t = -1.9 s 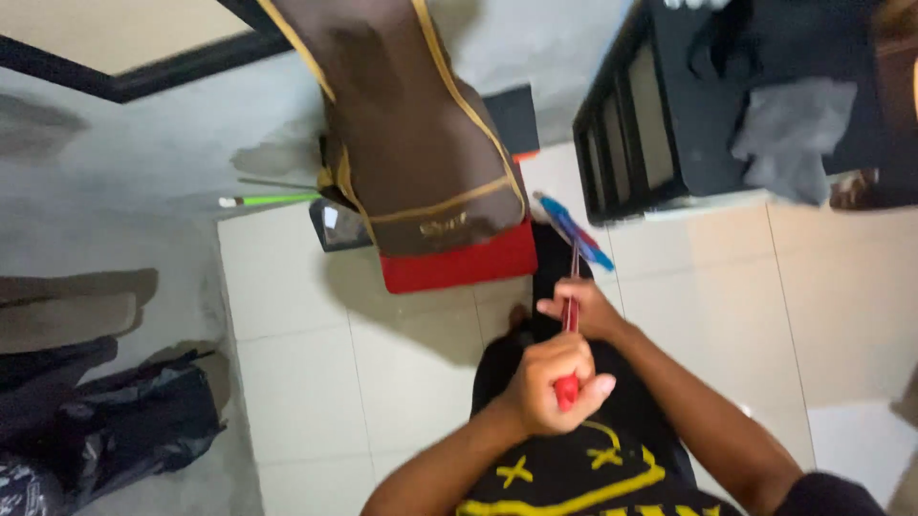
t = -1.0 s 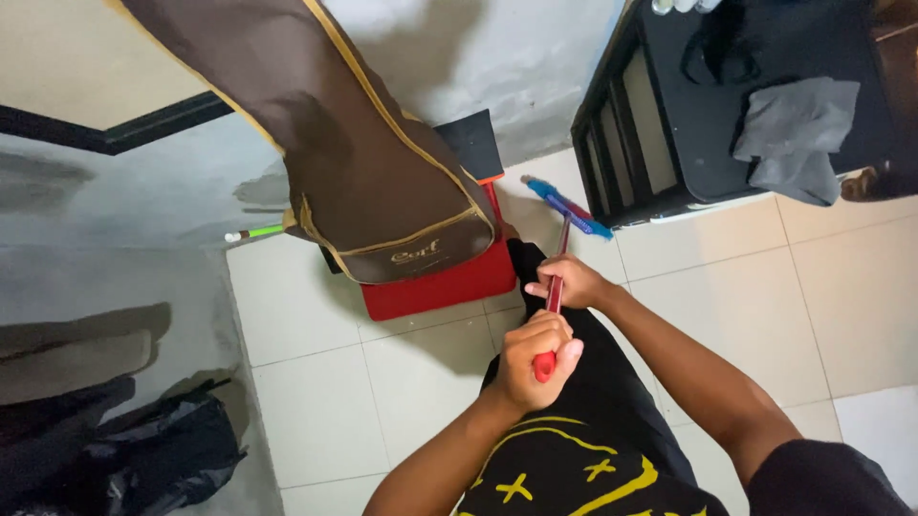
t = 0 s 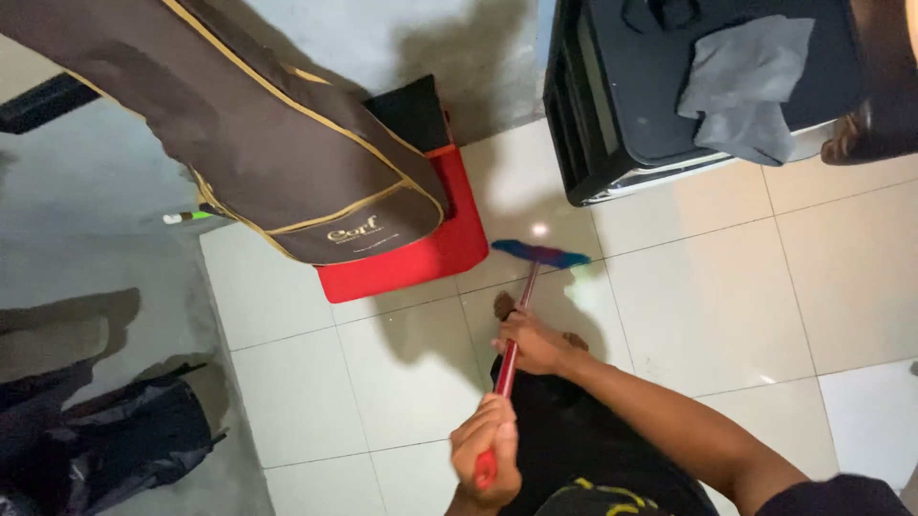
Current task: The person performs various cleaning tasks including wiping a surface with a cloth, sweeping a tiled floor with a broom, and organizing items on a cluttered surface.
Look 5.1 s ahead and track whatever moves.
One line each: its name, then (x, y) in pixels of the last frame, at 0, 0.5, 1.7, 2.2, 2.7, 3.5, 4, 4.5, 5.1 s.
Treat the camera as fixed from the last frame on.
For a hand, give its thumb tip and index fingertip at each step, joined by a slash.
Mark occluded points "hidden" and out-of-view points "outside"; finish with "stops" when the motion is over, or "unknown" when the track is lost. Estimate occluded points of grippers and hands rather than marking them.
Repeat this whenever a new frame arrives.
broom with red handle and blue head: (515, 337) (545, 269) (549, 339) (610, 484) (709, 450) (900, 262) outside outside outside
left hand: (506, 414)/(507, 446) (584, 313)/(576, 345) (572, 419)/(573, 426) outside outside outside outside outside outside
right hand: (491, 339)/(509, 347) (523, 271)/(530, 275) (523, 325)/(528, 335) (569, 455)/(586, 462) (670, 419)/(674, 425) (809, 271)/(814, 274) (826, 265)/(834, 263) (894, 373)/(908, 374) outside

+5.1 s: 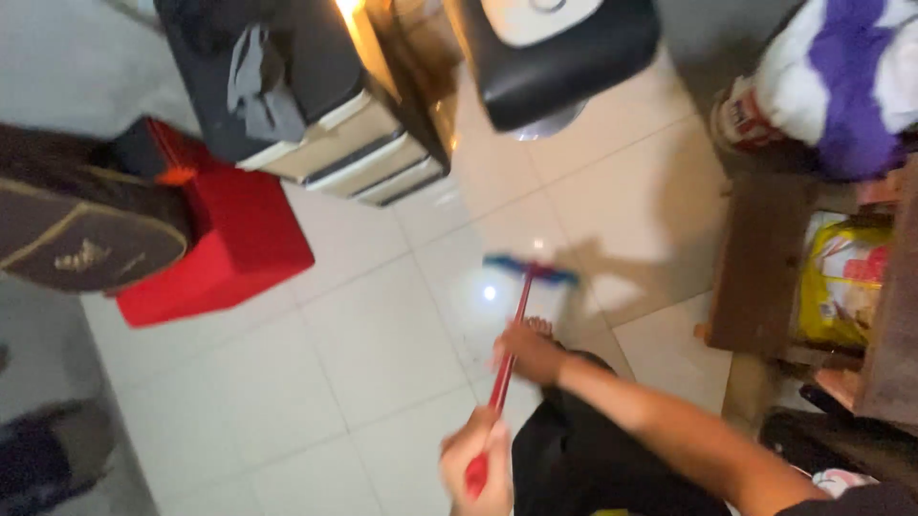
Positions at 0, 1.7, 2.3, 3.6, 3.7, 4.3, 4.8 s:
broom with red handle and blue head: (511, 353) (754, 60) (625, 299) (643, 317) (673, 299) (554, 452) (641, 431)
left hand: (502, 417)/(503, 442) (773, 130)/(751, 143) (652, 369)/(631, 401) (629, 402)/(615, 428) (676, 371)/(659, 393) outside outside
right hand: (494, 357)/(504, 359) (703, 99)/(704, 110) (575, 326)/(594, 335) (626, 295)/(621, 303) (651, 279)/(655, 276) (522, 445)/(545, 456) (605, 406)/(605, 413)

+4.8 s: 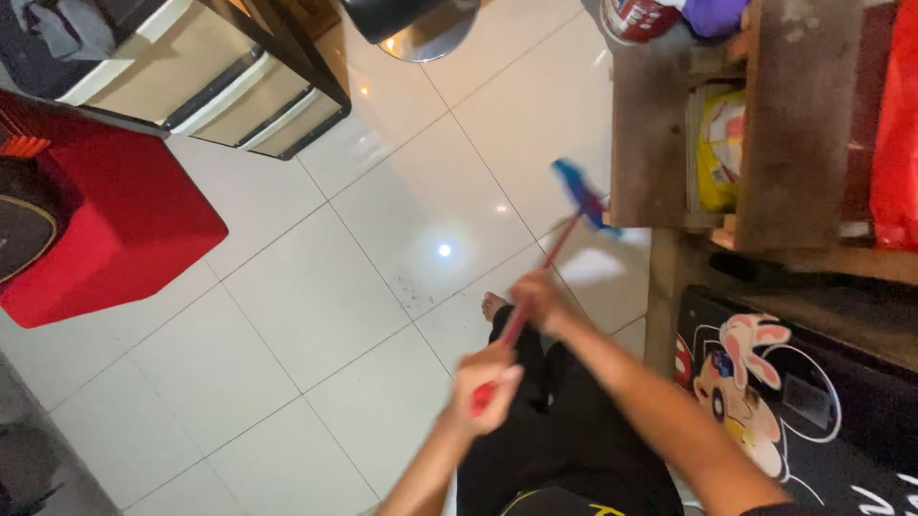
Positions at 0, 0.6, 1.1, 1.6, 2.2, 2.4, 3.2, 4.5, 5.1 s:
broom with red handle and blue head: (532, 294) (577, 397) (471, 481) outside outside outside outside outside outside
left hand: (514, 371)/(493, 397) outside outside outside outside outside outside outside outside
right hand: (517, 296)/(517, 304) (540, 368)/(541, 367) (439, 447)/(444, 443) (396, 506)/(410, 462) outside outside outside outside outside

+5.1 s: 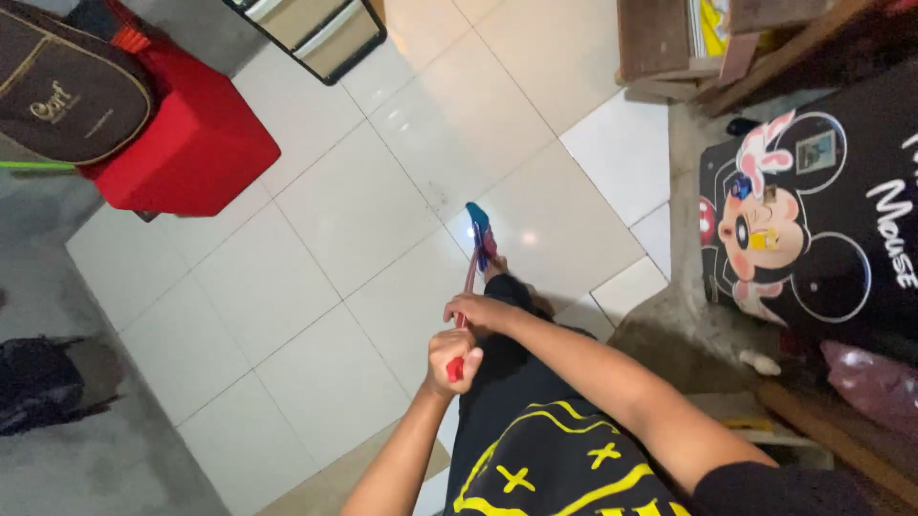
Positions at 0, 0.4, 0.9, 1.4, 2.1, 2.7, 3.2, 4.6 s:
broom with red handle and blue head: (466, 297) (470, 318) (528, 326) (337, 317) (500, 346) (392, 366) (338, 414) (8, 275)
left hand: (479, 346)/(463, 368) (461, 407)/(444, 423) (492, 375)/(473, 391) (300, 377)/(273, 383) (463, 402)/(437, 414) (358, 479)/(359, 461) (222, 515)/(207, 500) outside
right hand: (455, 338)/(449, 320) (441, 343)/(458, 336) (517, 323)/(518, 319) (329, 307)/(339, 312) (504, 323)/(505, 314) (391, 375)/(381, 356) (346, 410)/(339, 413) outside

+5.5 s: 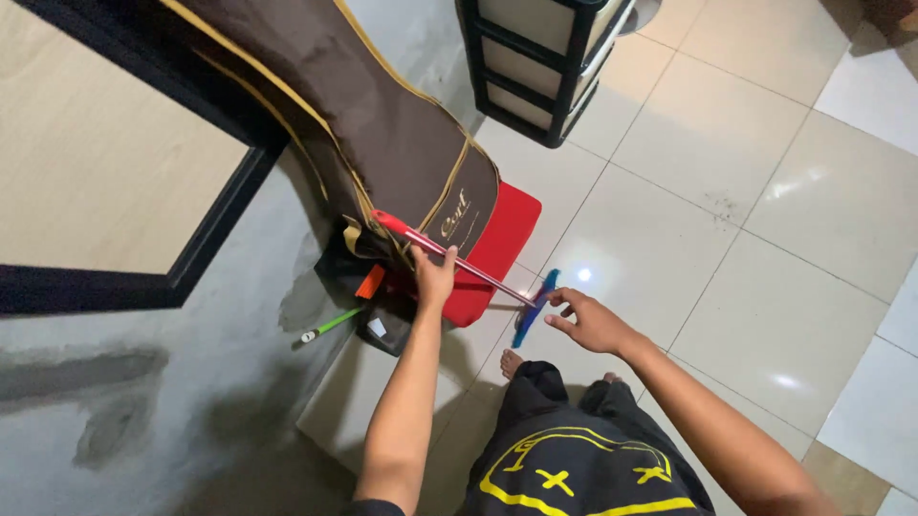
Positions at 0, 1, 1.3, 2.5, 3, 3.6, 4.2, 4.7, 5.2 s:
left hand: (452, 249)/(421, 237) outside/(911, 451) outside outside (811, 144)/(781, 93) outside outside outside outside
right hand: (546, 318)/(549, 300) outside/(901, 487) outside outside (876, 143)/(867, 96) outside outside outside outside

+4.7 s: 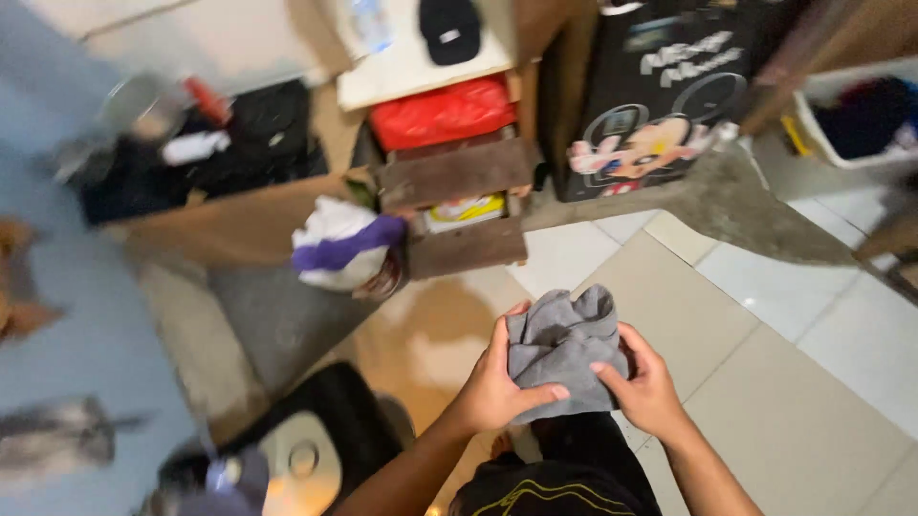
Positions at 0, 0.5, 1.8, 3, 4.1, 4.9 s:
gray cloth: (565, 353) (685, 148) outside outside outside outside
left hand: (566, 391)/(533, 317) (688, 152)/(664, 148) outside outside outside outside
right hand: (593, 362)/(594, 329) (751, 157)/(746, 144) outside outside outside outside

